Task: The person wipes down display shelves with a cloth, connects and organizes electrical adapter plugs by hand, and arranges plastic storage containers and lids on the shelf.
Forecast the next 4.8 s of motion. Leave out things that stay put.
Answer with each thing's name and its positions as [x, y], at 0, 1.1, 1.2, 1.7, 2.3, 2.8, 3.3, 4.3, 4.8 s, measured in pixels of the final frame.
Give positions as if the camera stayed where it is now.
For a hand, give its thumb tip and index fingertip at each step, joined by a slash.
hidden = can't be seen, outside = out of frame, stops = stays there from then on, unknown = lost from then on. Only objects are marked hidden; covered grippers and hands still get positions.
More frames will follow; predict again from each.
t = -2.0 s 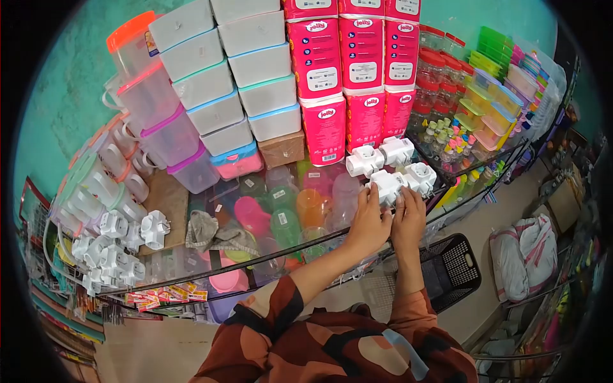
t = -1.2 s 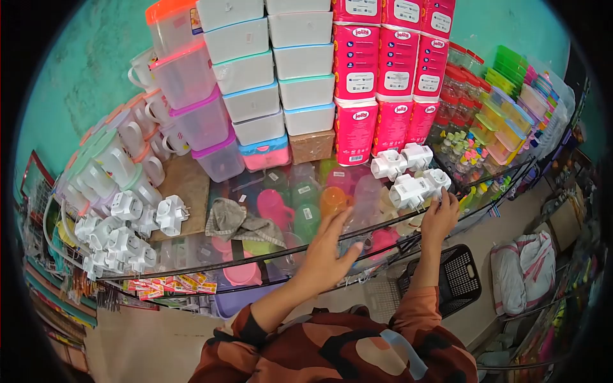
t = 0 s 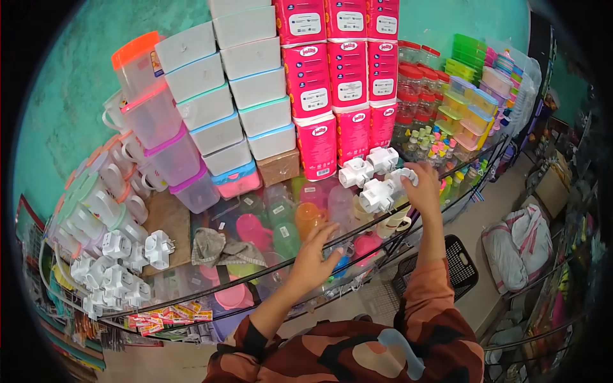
white plug adapter: [403, 179] [387, 237] [382, 239] [404, 207] [420, 175] [402, 215] [419, 178] [402, 185] [402, 185]
left hand: [339, 251]/[337, 225] [383, 260]/[370, 215] [383, 258]/[367, 217] [393, 243]/[379, 202] [372, 218]/[360, 189] [410, 231]/[393, 194] [411, 220]/[388, 179] [373, 224]/[359, 193] [371, 220]/[355, 193]
right hand: [404, 180]/[410, 166] [395, 228]/[381, 222] [395, 228]/[384, 222] [399, 221]/[422, 192] [427, 176]/[430, 168] [425, 212]/[419, 196] [422, 183]/[433, 167] [368, 155]/[378, 148] [375, 157]/[382, 154]

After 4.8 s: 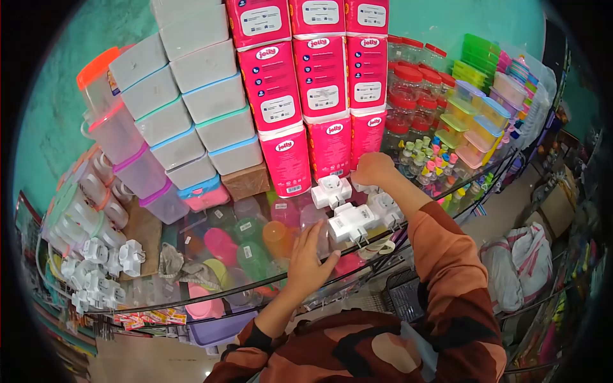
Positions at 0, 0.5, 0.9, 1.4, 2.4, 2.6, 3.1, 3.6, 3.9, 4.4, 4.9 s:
white plug adapter: [351, 223] [351, 223] [351, 223] [350, 221] [332, 222] [328, 224] [342, 225] [348, 221] stops
white plug adapter: [364, 183] [374, 153] [380, 163] [367, 176] stops
left hand: [335, 253]/[319, 221] [359, 203]/[335, 174] [375, 176]/[360, 154] [348, 236]/[330, 209] [309, 222]/[323, 226] [321, 243]/[314, 226] [301, 216]/[289, 199] [322, 189]/[309, 188] [326, 191]/[312, 188] [319, 192]/[308, 187] [324, 192]/[309, 188]
right hand: [355, 175]/[365, 170] [388, 138]/[369, 144] [381, 152]/[378, 145] [374, 169]/[370, 162] [351, 243]/[351, 202] [341, 248]/[351, 209] [357, 226]/[338, 217] [393, 220]/[385, 198] [389, 216]/[384, 196] [368, 177]/[359, 164] [374, 175]/[361, 164]

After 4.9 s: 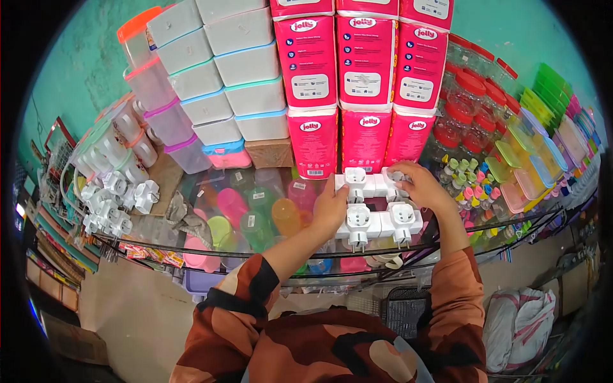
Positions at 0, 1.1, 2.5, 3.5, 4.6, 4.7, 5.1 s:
white plug adapter: [146, 195] [146, 195] [260, 212] [313, 188] stops
white plug adapter: [106, 210] [106, 210] [105, 210] [282, 234] [293, 231] [294, 230] [301, 226]
left hand: [344, 186]/[332, 176] [239, 232]/[213, 198] [109, 210]/[96, 207] [279, 248]/[271, 219] [293, 278]/[280, 236] [292, 279]/[283, 238] [287, 261]/[282, 232]
right hand: [402, 184]/[391, 168] [332, 219]/[350, 187] [250, 213]/[261, 200] [375, 228]/[393, 215] [299, 256]/[301, 226] [305, 254]/[303, 226] [319, 251]/[311, 226]

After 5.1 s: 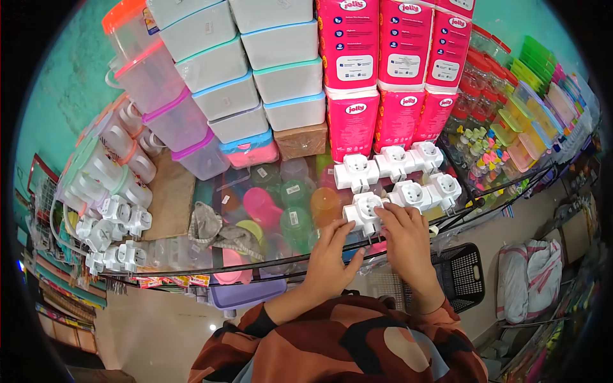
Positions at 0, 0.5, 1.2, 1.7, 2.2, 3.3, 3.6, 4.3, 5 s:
white plug adapter: [116, 209] [116, 209] [108, 216] [155, 205] [283, 177] [288, 194] [290, 199] [297, 188] [415, 139]
white plug adapter: [100, 235] [100, 235] [99, 240] [103, 231] [103, 225] [234, 202] stops
left hand: [360, 251]/[351, 222] [306, 260]/[291, 226] [102, 257]/[84, 259] [96, 243]/[82, 240] [97, 252]/[80, 248] [220, 228]/[205, 214] stops
right hand: [389, 233]/[380, 209] [329, 227]/[318, 200] [105, 229]/[102, 204] [148, 203]/[146, 186] [285, 170]/[291, 162] [309, 197]/[288, 180] [301, 194]/[282, 185] [301, 198]/[304, 171] [430, 147]/[442, 126]

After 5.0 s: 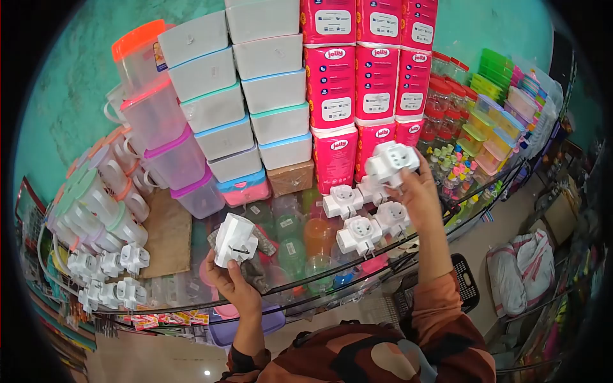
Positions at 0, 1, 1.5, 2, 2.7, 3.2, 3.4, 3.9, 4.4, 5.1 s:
white plug adapter: [392, 164] [406, 163] stops
white plug adapter: [236, 240] [268, 232] [352, 216] [360, 212] [376, 171] [373, 179] [372, 177] [372, 175] stops
left hand: [229, 262]/[212, 249] [260, 259]/[236, 243] [347, 242]/[330, 224] [347, 233]/[339, 212] [334, 252]/[324, 221] [288, 258]/[280, 232] [262, 262]/[254, 238] [187, 282]/[176, 258] [136, 294]/[121, 281] [129, 291]/[110, 288]
right hand: [405, 168]/[413, 149] [414, 161]/[423, 161] [360, 252]/[372, 193] [366, 235]/[380, 197] [390, 173]/[375, 159] [390, 176]/[370, 167] [391, 174]/[369, 165] [385, 172]/[370, 158] [218, 240]/[192, 214] [125, 263]/[122, 250]

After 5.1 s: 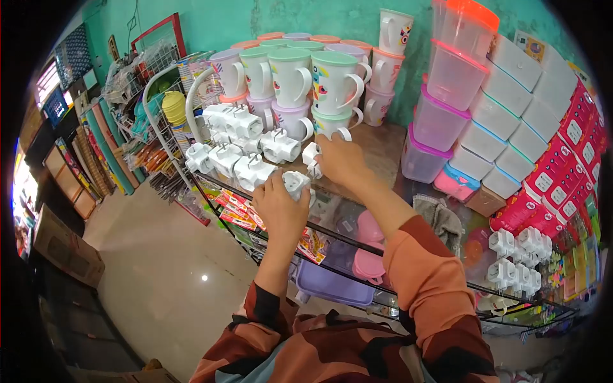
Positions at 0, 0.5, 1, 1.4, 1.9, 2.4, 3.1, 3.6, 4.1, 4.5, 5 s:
white plug adapter: [315, 158] [506, 196] [514, 235] [521, 233] [528, 236] [528, 236] [528, 236] [527, 236] [521, 233] [515, 232] [515, 232]
white plug adapter: [296, 187] [306, 186] [416, 199] [474, 241] [510, 280] [517, 279] [516, 267] stops
left hand: [305, 189]/[281, 170] [316, 182]/[296, 163] [431, 199]/[419, 177] [485, 245]/[487, 218] [521, 285]/[529, 258] [514, 284]/[518, 261] [513, 281]/[514, 258] [519, 249]/[516, 230] [518, 239]/[512, 222] [466, 235]/[462, 198] [264, 178]/[234, 164]
right hand: [318, 160]/[322, 146] [512, 200]/[514, 178] [524, 236]/[520, 222] [530, 239]/[530, 219] [506, 298]/[529, 272] [524, 297]/[535, 271] [526, 281]/[533, 258] [546, 271]/[552, 254] [548, 278]/[555, 262] [503, 258]/[507, 236] [280, 157]/[287, 138]

